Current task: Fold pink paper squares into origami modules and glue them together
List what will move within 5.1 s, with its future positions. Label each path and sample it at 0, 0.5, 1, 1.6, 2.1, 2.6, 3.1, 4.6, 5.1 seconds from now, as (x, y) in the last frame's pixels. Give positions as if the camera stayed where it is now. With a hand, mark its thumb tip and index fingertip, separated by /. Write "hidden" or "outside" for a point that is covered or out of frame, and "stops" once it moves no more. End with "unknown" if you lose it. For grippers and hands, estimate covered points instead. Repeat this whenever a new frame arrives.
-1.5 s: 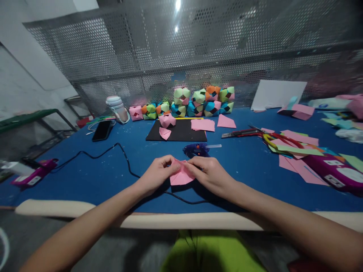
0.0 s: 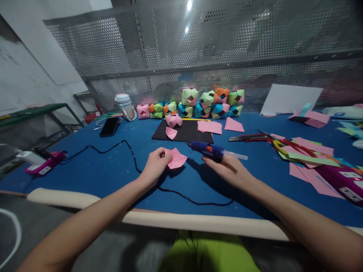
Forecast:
folded pink origami module: (176, 159) (178, 162) (177, 162) (178, 162) (179, 164) (178, 163) (178, 161) (187, 152) (187, 152)
blue hot glue gun: (208, 150) (200, 162) (199, 165) (199, 165) (198, 165) (200, 164) (202, 161) (205, 150) (207, 154)
left hand: (172, 157)/(171, 158) (172, 158)/(172, 162) (171, 159)/(171, 162) (171, 159)/(171, 162) (173, 158)/(172, 163) (172, 159)/(171, 162) (172, 158)/(171, 161) (183, 147)/(180, 149) (184, 148)/(181, 150)
right hand: (204, 159)/(205, 162) (199, 168)/(200, 169) (199, 170)/(201, 172) (200, 171)/(201, 172) (200, 171)/(201, 171) (200, 170)/(202, 172) (201, 168)/(204, 171) (205, 154)/(205, 156) (205, 159)/(206, 159)

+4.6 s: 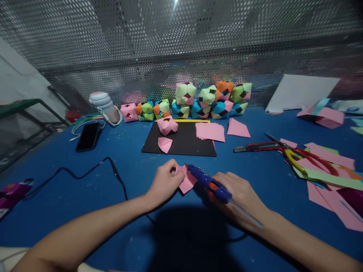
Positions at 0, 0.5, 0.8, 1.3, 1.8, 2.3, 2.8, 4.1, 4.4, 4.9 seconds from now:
folded pink origami module: (186, 180) (187, 180) (188, 181) (188, 178) (188, 180) (186, 173) (193, 182) (206, 204) (206, 209) (208, 215)
blue hot glue gun: (211, 185) (213, 189) (217, 189) (223, 186) (218, 187) (231, 171) (225, 165) stops
left hand: (181, 172)/(177, 175) (182, 172)/(178, 177) (181, 174)/(179, 178) (181, 173)/(179, 177) (181, 175)/(179, 178) (179, 169)/(174, 173) (187, 177)/(180, 180) (201, 192)/(199, 193) (203, 193)/(198, 195) (202, 198)/(204, 201)
right hand: (210, 191)/(210, 190) (211, 196)/(211, 192) (215, 194)/(215, 194) (218, 193)/(223, 198) (218, 193)/(224, 200) (223, 177)/(224, 185) (233, 181)/(252, 191) (218, 194)/(207, 198) (218, 196)/(205, 200) (209, 198)/(209, 206)

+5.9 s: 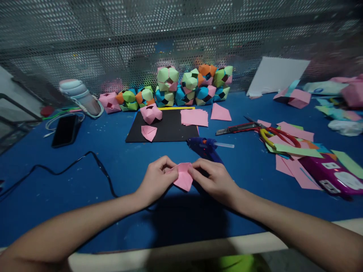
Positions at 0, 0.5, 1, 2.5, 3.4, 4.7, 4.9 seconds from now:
folded pink origami module: (183, 176) (188, 183) (168, 146) (155, 128) hidden (171, 124) (172, 125)
folded pink origami module: (149, 133) (149, 133) (149, 133) (149, 133) (149, 133) (158, 131) (154, 133)
blue hot glue gun: (204, 147) (204, 147) (204, 147) (124, 137) (111, 132) stops
left hand: (177, 170)/(175, 173) (180, 177)/(179, 179) (166, 145)/(160, 146) (91, 158)/(97, 158) (89, 157)/(94, 154) (153, 131)/(151, 128) (154, 131)/(147, 130)
right hand: (190, 169)/(189, 175) (191, 170)/(193, 181) (195, 181)/(190, 184) (120, 151)/(129, 151) (152, 132)/(148, 130) (178, 120)/(177, 119) (177, 122)/(179, 125)

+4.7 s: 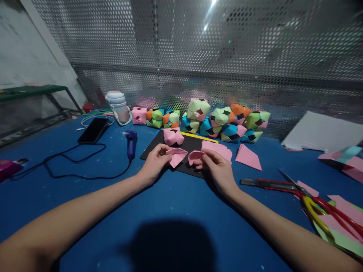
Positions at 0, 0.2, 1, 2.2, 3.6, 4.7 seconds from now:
left hand: (172, 157)/(171, 151) (173, 157)/(167, 153) (175, 155)/(180, 153) (178, 162)/(177, 150) (182, 170)/(186, 156) (183, 171)/(184, 148)
right hand: (202, 154)/(200, 150) (201, 155)/(202, 158) (199, 160)/(202, 161) (198, 164)/(201, 153) (193, 169)/(195, 157) (192, 168)/(191, 156)

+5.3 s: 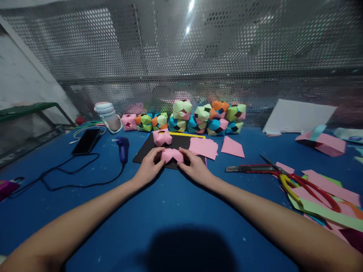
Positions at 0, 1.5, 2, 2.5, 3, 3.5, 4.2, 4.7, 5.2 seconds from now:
pink paper square: hidden (200, 145) (195, 124) (185, 181) (187, 181) (190, 195) (185, 205) stops
left hand: (165, 159)/(166, 150) (169, 172)/(177, 169) (171, 168)/(175, 166) (178, 174)/(180, 163) (177, 172)/(179, 165) (177, 184)/(184, 178) (170, 191)/(173, 191) (167, 191)/(171, 192) (166, 191)/(171, 193)
right hand: (179, 163)/(177, 149) (205, 148)/(210, 152) (208, 131)/(204, 131) (194, 197)/(187, 195) (208, 166)/(201, 163) (196, 180)/(196, 183) (196, 205)/(184, 203) (194, 213)/(183, 214) (194, 215)/(185, 215)

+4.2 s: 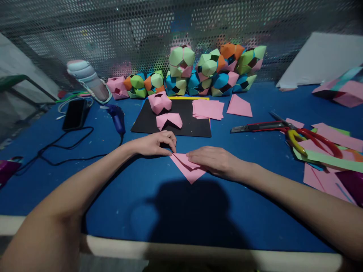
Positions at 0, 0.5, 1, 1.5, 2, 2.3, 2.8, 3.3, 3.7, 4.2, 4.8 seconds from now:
pink paper square: (189, 166) (189, 167) (188, 168) (188, 168) (190, 168) (191, 168) (194, 176) (193, 168) stops
left hand: (173, 155)/(176, 155) (170, 156)/(174, 157) (169, 156)/(174, 157) (168, 156)/(174, 157) (176, 158)/(174, 158) (177, 158)/(174, 158) (190, 180)/(193, 186) (188, 192)/(182, 187) (193, 200)/(186, 188) (190, 200)/(187, 189) (195, 192)/(196, 175)
right hand: (200, 165)/(189, 165) (198, 171)/(188, 173) (198, 173)/(189, 174) (198, 174)/(191, 175) (197, 174)/(191, 174) (197, 174)/(192, 174) (195, 175)/(192, 175) (203, 164)/(193, 159) (220, 167)/(208, 154) (202, 195)/(202, 162) (198, 188)/(197, 163)

